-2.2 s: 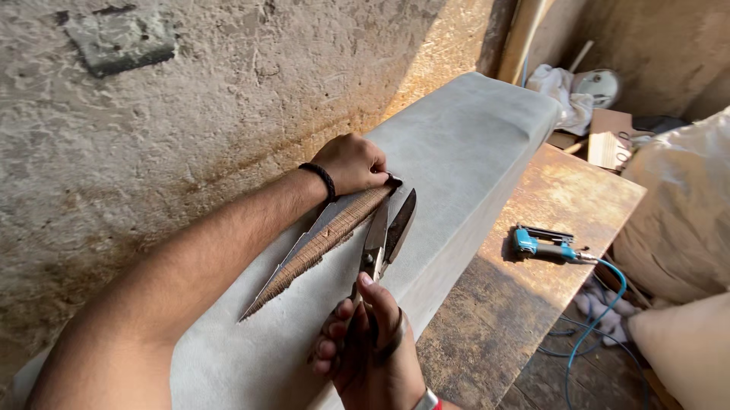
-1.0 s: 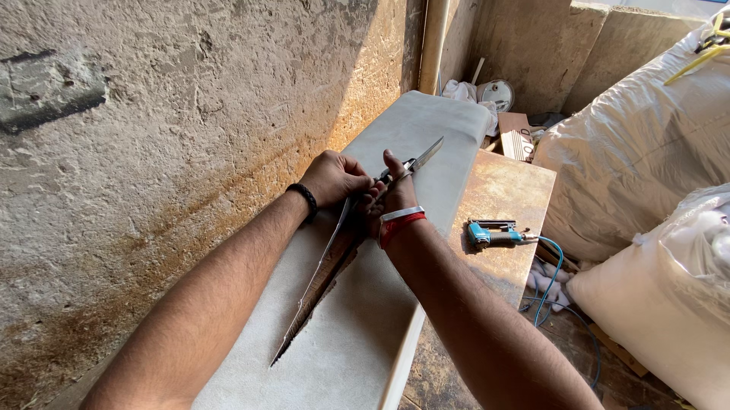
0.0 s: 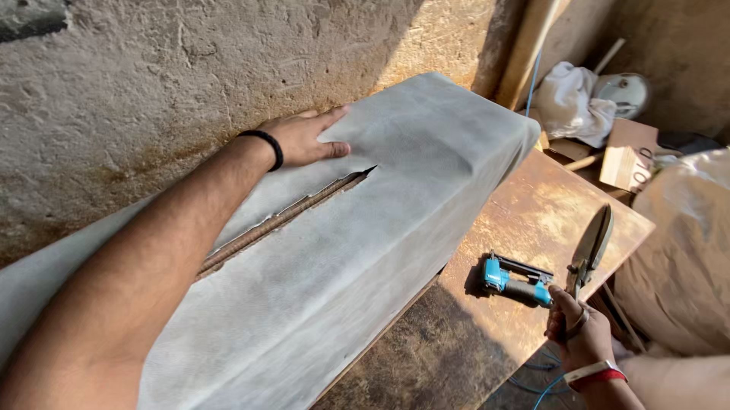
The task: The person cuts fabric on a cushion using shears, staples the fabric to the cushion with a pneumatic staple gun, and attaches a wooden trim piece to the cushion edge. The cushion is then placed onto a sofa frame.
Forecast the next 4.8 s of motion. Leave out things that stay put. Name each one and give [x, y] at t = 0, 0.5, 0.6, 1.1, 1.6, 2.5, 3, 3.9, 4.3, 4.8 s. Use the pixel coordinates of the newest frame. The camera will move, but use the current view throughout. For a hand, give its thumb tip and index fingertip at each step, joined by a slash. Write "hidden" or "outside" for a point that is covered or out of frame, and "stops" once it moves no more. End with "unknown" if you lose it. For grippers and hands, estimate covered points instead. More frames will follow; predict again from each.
large metal shears: [582, 268] [517, 211] [512, 211] [512, 228] stops
blue pneumatic staple gun: [516, 281] [516, 281] [516, 281] [498, 265] [570, 225] [456, 110] [454, 111] [423, 125] [358, 143] [270, 176]
left hand: [353, 154]/[341, 106] [401, 108]/[365, 89] [400, 104]/[364, 88] [366, 79]/[351, 96] [368, 114]/[371, 85] [365, 118]/[368, 86] [367, 129]/[365, 84] [299, 157]/[318, 131] [224, 189]/[248, 154] [88, 257]/[110, 203]
right hand: [551, 285]/[555, 307] [509, 213]/[523, 224] [509, 212]/[520, 213] [497, 269]/[504, 251] [564, 246]/[576, 236] [409, 110]/[425, 116] [407, 111]/[421, 117] [374, 142]/[392, 150] [296, 173]/[324, 180] [186, 233]/[202, 228]

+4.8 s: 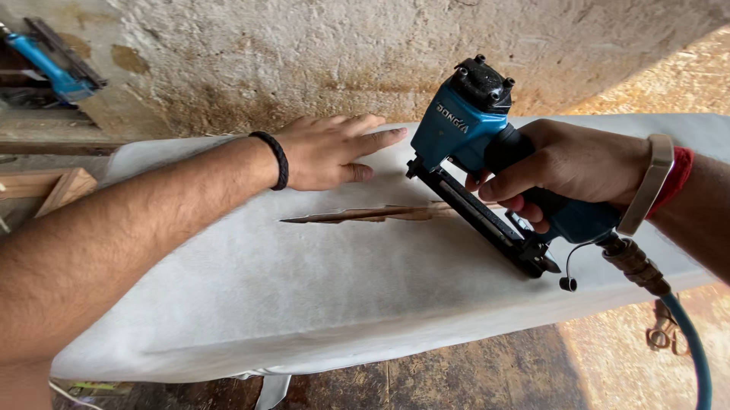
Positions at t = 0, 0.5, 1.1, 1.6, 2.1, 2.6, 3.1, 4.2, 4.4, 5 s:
blue pneumatic staple gun: [496, 159] [329, 160] [169, 161] [195, 215] [201, 241] [500, 226] outside outside outside outside
left hand: [375, 173]/[404, 134] [240, 189]/[262, 127] [111, 164]/[105, 114] [94, 216]/[95, 172] [93, 217]/[92, 172] [276, 315]/[265, 224] [682, 290]/[682, 224] [668, 262]/[660, 224] [668, 265]/[664, 223] [653, 304]/[654, 244]
right hand: [485, 199]/[491, 198] [317, 200]/[345, 204] [162, 209]/[202, 205] [207, 273]/[232, 249] [223, 295]/[262, 282] [498, 278]/[516, 252] outside outside outside outside

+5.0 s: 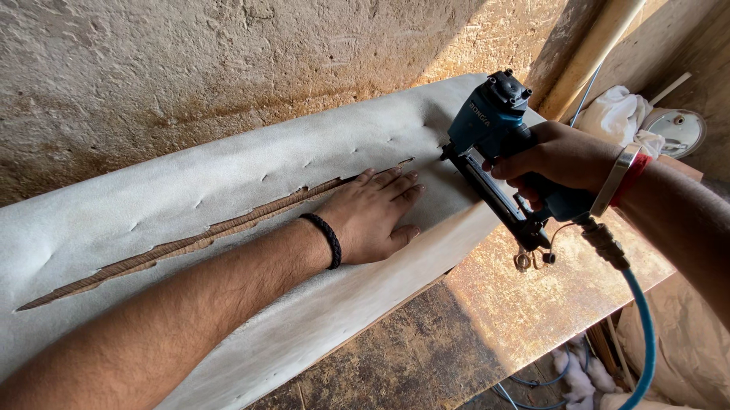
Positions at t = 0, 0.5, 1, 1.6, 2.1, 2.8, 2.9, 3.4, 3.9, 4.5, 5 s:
blue pneumatic staple gun: [511, 154] [541, 180] [545, 201] [486, 193] [164, 353] [50, 363] [221, 285] [465, 219] [505, 169] [580, 208] [512, 250]
left hand: [414, 233]/[414, 184] [427, 212]/[418, 189] [461, 169]/[450, 159] [248, 318]/[205, 263] outside outside outside [299, 324]/[266, 271] [367, 264]/[338, 221] [437, 210]/[394, 172] [464, 200]/[420, 161]
right hand: [492, 172]/[507, 183] [522, 194]/[542, 208] [527, 221]/[520, 212] [483, 215]/[472, 200] [239, 324]/[274, 312] [172, 290]/[204, 286] [276, 247]/[300, 247] [442, 214]/[460, 220] [443, 186]/[454, 183] [560, 208]/[559, 211] [495, 244]/[497, 227]

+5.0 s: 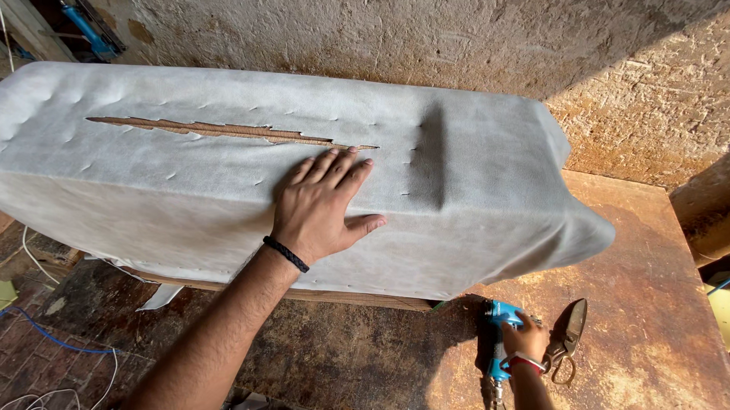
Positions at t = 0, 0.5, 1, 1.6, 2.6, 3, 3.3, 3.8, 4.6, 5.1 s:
long cushion covered in grey fabric: [279, 180] [279, 180] [279, 180] [288, 188] [317, 226] [323, 223] stops
left hand: [384, 219]/[365, 159] [364, 209]/[360, 176] [322, 233]/[325, 197] [198, 194]/[210, 184] [413, 239]/[409, 194] [416, 236]/[416, 195] [425, 242]/[429, 203] [399, 305]/[415, 262] [403, 297]/[411, 278] [405, 295]/[414, 279]
right hand: [500, 320]/[517, 306] [455, 99]/[468, 89] [475, 133]/[496, 127] [384, 327]/[383, 295] [414, 321]/[466, 274] [505, 285]/[512, 289] [449, 332]/[417, 305] [397, 271]/[384, 266] [475, 345]/[497, 319] [478, 340]/[506, 324]

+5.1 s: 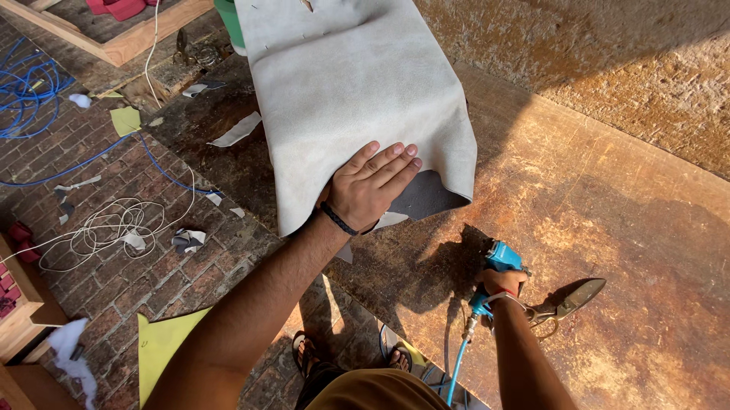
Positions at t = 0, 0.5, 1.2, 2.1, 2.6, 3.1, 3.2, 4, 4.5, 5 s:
blue pneumatic staple gun: [500, 273] [459, 201] [451, 184] [341, 217] [366, 223] [386, 208] [385, 208] [330, 223] [375, 221] [378, 285]
left hand: [403, 171]/[416, 160] [399, 175]/[411, 163] [335, 173]/[330, 173] [320, 188]/[323, 186] [287, 212]/[268, 197] [300, 204]/[288, 205] [316, 210]/[308, 211] [357, 201]/[353, 189] [317, 223]/[317, 213] [362, 211]/[360, 206]
right hand: [476, 275]/[512, 274] [432, 216]/[442, 206] [426, 198]/[435, 192] [341, 238]/[355, 224] [356, 237]/[364, 241] [376, 225]/[384, 232] [373, 224]/[382, 230] [336, 238]/[355, 201] [373, 241]/[386, 236] [368, 299]/[375, 289]

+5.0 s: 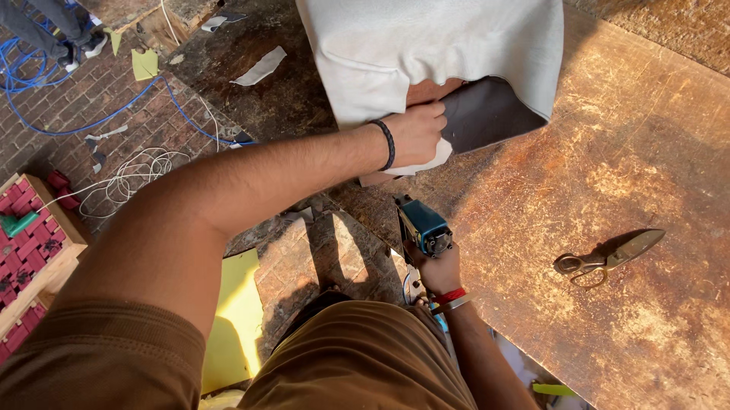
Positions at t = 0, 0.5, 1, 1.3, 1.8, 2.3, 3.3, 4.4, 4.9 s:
blue pneumatic staple gun: [422, 228] [401, 204] [411, 193] [400, 201] [409, 172] [417, 154] [536, 203] [553, 51] [551, 119]
left hand: [407, 146]/[404, 140] [424, 143]/[428, 134] [408, 131]/[409, 111] [413, 99]/[401, 89] [416, 92]/[489, 32] outside [509, 56]/[519, 42] [519, 38]/[499, 41] [485, 40]/[457, 52]
right hand: [408, 244]/[415, 234] [388, 202]/[391, 188] [390, 192]/[396, 180] [380, 204]/[387, 185] [378, 174]/[386, 162] [390, 167]/[405, 151] [499, 212]/[509, 202] [502, 71]/[526, 54] [502, 130]/[508, 130]

